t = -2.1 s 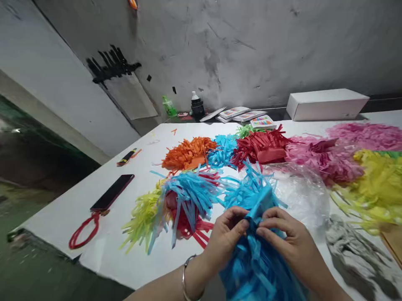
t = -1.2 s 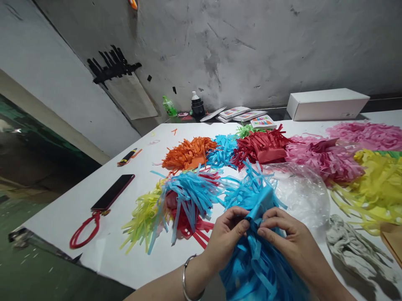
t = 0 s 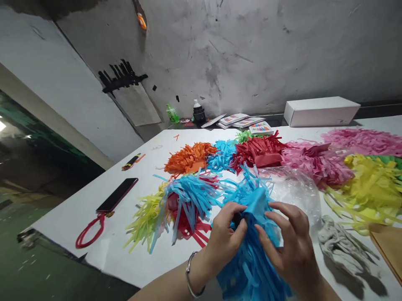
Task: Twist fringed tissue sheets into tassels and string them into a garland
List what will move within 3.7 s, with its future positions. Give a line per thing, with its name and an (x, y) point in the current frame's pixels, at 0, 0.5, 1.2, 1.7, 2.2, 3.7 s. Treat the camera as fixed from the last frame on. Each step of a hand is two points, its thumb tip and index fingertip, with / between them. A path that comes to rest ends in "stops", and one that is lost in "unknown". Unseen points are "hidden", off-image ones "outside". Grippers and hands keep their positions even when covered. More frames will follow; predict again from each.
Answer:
stack of blue fringed tissue sheets: (252, 230) (254, 229) (223, 213) (219, 137) (229, 152) (229, 152)
blue fringed tissue sheet: hidden hidden hidden hidden (283, 261) (273, 280)
left hand: (243, 219)/(248, 211) (243, 223)/(259, 220) (179, 186)/(179, 181) (203, 119)/(203, 117) (275, 263)/(286, 256) (227, 257)/(231, 234)
right hand: (264, 225)/(264, 217) (277, 215)/(265, 206) unknown

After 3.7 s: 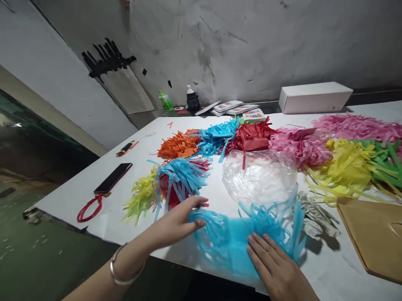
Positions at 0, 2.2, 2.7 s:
blue fringed tissue sheet: (245, 241) (242, 225) (247, 231)
left hand: (206, 224)/(212, 207) (231, 252)/(241, 242) (232, 258)/(235, 244)
right hand: (264, 263)/(245, 248) (237, 250)/(224, 229) (273, 236)/(270, 227)

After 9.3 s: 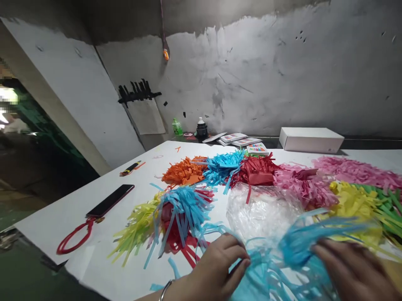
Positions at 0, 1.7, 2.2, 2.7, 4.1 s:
blue fringed tissue sheet: (273, 268) hidden hidden (260, 248) (261, 262)
left hand: (246, 264)/(254, 264) (263, 203)/(265, 206) (268, 210)/(274, 213) (270, 209)/(268, 208) (278, 235)/(270, 233)

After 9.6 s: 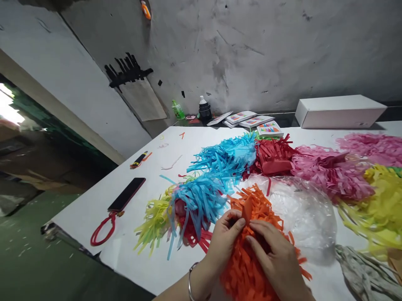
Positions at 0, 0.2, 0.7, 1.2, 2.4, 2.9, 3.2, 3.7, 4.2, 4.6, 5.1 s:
stack of orange fringed tissue sheets: (254, 242) (250, 241) (251, 241) (250, 235) (255, 238) (252, 238) (253, 238) (254, 238) stops
left hand: (247, 220)/(244, 219) (244, 224)/(242, 224) (245, 227)/(242, 231) (251, 233)/(246, 232) (251, 236)/(249, 238) (247, 234)/(244, 235) (248, 235)/(245, 237) stops
right hand: (251, 236)/(248, 226) (256, 232)/(251, 231) (255, 235)/(252, 239) (254, 239)/(256, 248) (259, 242)/(264, 245) (259, 243)/(254, 234) (259, 239)/(254, 240) (257, 239)/(256, 245) (258, 240)/(255, 239) (260, 239)/(259, 247) (256, 240)/(259, 253)

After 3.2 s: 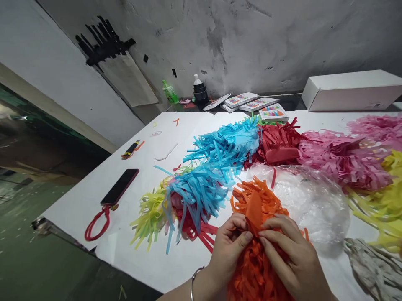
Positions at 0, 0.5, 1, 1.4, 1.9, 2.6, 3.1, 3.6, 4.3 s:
stack of orange fringed tissue sheets: (258, 237) (259, 237) (258, 238) (260, 238) (261, 240) (260, 240) (261, 242) (261, 245) (272, 270)
left hand: (252, 234)/(248, 235) (253, 238)/(248, 235) (253, 237)/(249, 236) (253, 236)/(251, 235) (253, 235)/(251, 235) (253, 234)/(250, 235) (255, 233)/(249, 230) (252, 243)/(261, 243) (254, 262)/(265, 273)
right hand: (266, 239)/(260, 240) (262, 239)/(261, 246) (264, 239)/(260, 238) (266, 238)/(265, 248) (262, 240)/(264, 253) (266, 239)/(269, 252) (271, 233)/(274, 243) (271, 238)/(261, 218) (316, 239)/(300, 223)

